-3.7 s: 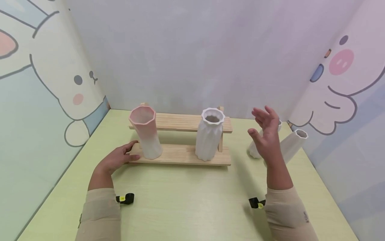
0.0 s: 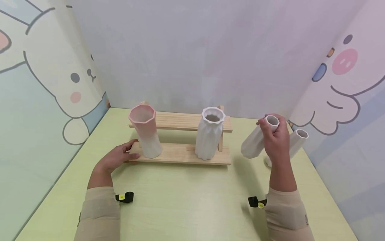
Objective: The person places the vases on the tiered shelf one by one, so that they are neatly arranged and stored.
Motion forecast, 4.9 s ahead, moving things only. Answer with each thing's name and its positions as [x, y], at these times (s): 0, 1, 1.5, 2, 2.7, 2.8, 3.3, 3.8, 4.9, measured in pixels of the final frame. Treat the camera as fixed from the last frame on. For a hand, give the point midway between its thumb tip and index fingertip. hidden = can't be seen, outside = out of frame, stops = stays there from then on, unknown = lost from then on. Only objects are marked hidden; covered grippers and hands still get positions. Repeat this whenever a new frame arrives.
slim white tapered vase: [257, 139] [248, 143] [241, 146] [236, 147] [226, 152] [225, 152] [217, 155] [211, 156] [201, 154]
right hand: [266, 118] [255, 122] [246, 126] [240, 129] [228, 136] [227, 136] [218, 139] [212, 140] [200, 137]

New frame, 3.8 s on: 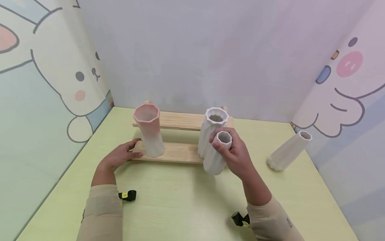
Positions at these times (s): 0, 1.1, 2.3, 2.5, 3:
slim white tapered vase: [216, 155] [207, 153] [196, 145] [193, 143] [191, 140]
right hand: [215, 140] [204, 137] [190, 128] [188, 125] [185, 122]

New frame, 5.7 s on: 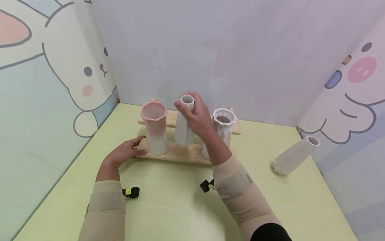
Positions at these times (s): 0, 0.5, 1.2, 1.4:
slim white tapered vase: [185, 123] [183, 122] [184, 115] [184, 113]
right hand: [179, 100] [178, 97] [178, 88] [178, 85]

